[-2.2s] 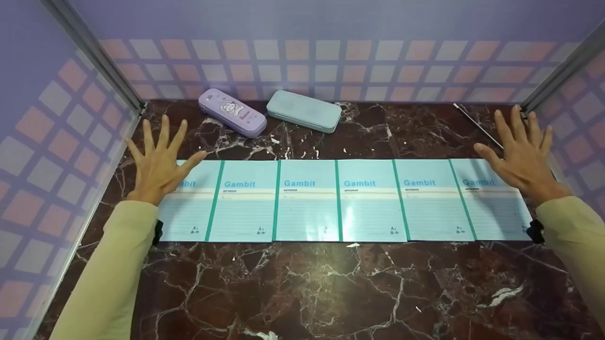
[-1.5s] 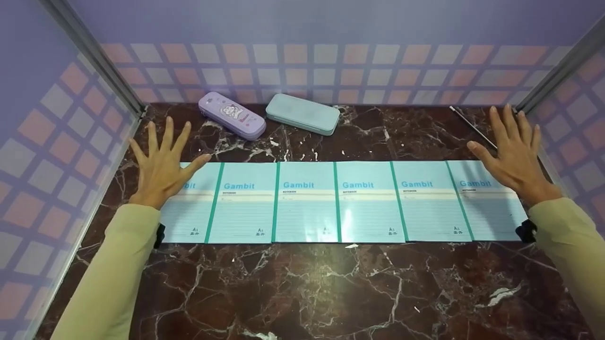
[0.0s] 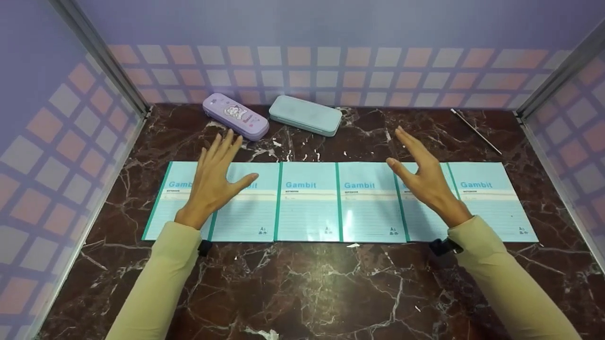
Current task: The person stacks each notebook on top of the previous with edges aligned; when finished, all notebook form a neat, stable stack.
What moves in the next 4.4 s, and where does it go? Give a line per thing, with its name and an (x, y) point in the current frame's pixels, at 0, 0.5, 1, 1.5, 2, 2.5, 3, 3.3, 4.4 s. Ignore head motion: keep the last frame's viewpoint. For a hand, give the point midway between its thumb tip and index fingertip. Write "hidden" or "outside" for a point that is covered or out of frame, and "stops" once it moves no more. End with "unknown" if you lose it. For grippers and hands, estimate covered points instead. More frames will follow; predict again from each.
left hand: (247, 152) (270, 169) (286, 185) (286, 198) (285, 200) (286, 202) (286, 204) (287, 205) (285, 213)
right hand: (389, 143) (355, 162) (333, 187) (327, 196) (328, 203) (329, 206) (328, 207) (329, 208) (330, 219)

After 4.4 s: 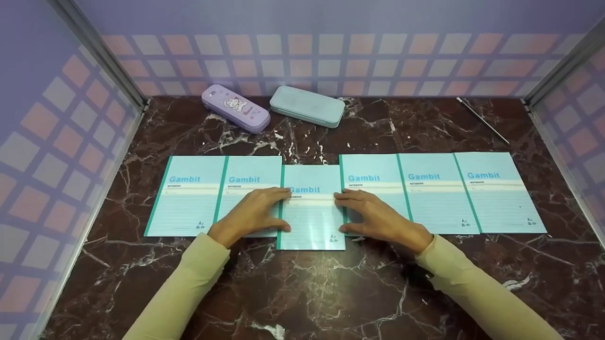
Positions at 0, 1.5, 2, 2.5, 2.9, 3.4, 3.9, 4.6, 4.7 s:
left hand: (289, 207) (285, 225) (279, 239) (279, 243) (277, 242) (278, 234) (277, 225) stops
right hand: (334, 212) (342, 227) (338, 237) (333, 241) (333, 242) (334, 241) (338, 236) (339, 228) (341, 226)

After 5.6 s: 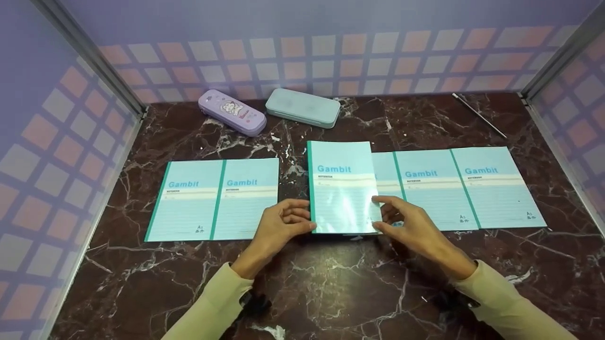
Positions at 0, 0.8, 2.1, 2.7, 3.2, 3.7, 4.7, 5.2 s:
light blue Gambit notebook: (343, 187) (365, 187) (372, 189) (371, 191) (372, 191) (370, 191) (362, 193) (362, 193)
left hand: (309, 210) (333, 209) (340, 212) (341, 212) (341, 210) (340, 208) (331, 214) (329, 218)
right hand: (370, 209) (391, 207) (397, 210) (396, 211) (395, 211) (394, 211) (387, 218) (388, 218)

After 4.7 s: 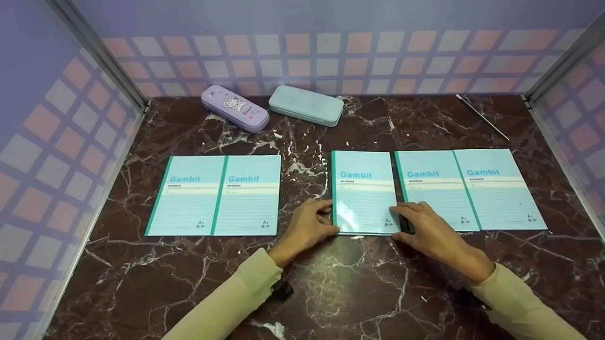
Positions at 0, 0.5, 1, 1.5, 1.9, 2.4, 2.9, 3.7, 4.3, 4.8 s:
light blue Gambit notebook: (364, 192) (364, 191) (360, 191) (347, 189) (341, 189) stops
left hand: (332, 212) (330, 216) (327, 217) (315, 214) (309, 214) (316, 204) (354, 198) (399, 200) (404, 194) (406, 194)
right hand: (388, 217) (389, 218) (385, 216) (374, 213) (367, 213) (372, 207) (409, 194) (451, 197) (453, 204) (451, 205)

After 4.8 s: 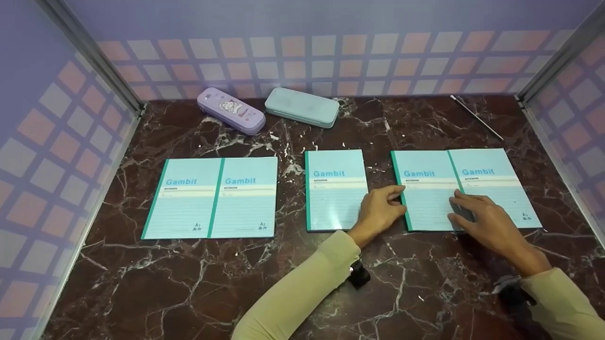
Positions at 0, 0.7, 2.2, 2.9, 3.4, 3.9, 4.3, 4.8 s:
light blue Gambit notebook: (432, 190) (426, 190) (408, 178) (392, 170) (371, 169) (353, 176) (343, 182) (340, 185)
left hand: (402, 194) (407, 196) (381, 186) (362, 187) (340, 189) (322, 194) (312, 200) (309, 202)
right hand: (447, 205) (442, 205) (440, 193) (424, 187) (400, 188) (378, 196) (368, 201) (365, 203)

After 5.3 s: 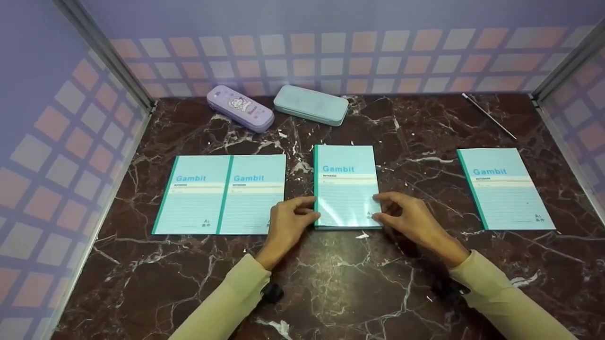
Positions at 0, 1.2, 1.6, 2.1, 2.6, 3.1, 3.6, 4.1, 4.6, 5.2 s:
left hand: (315, 202) (315, 211) (314, 211) (314, 212) (315, 210) (317, 201) (310, 194) (277, 174) (249, 172) (232, 186)
right hand: (371, 204) (374, 212) (373, 211) (373, 211) (373, 210) (375, 202) (362, 188) (328, 183) (300, 184) (282, 191)

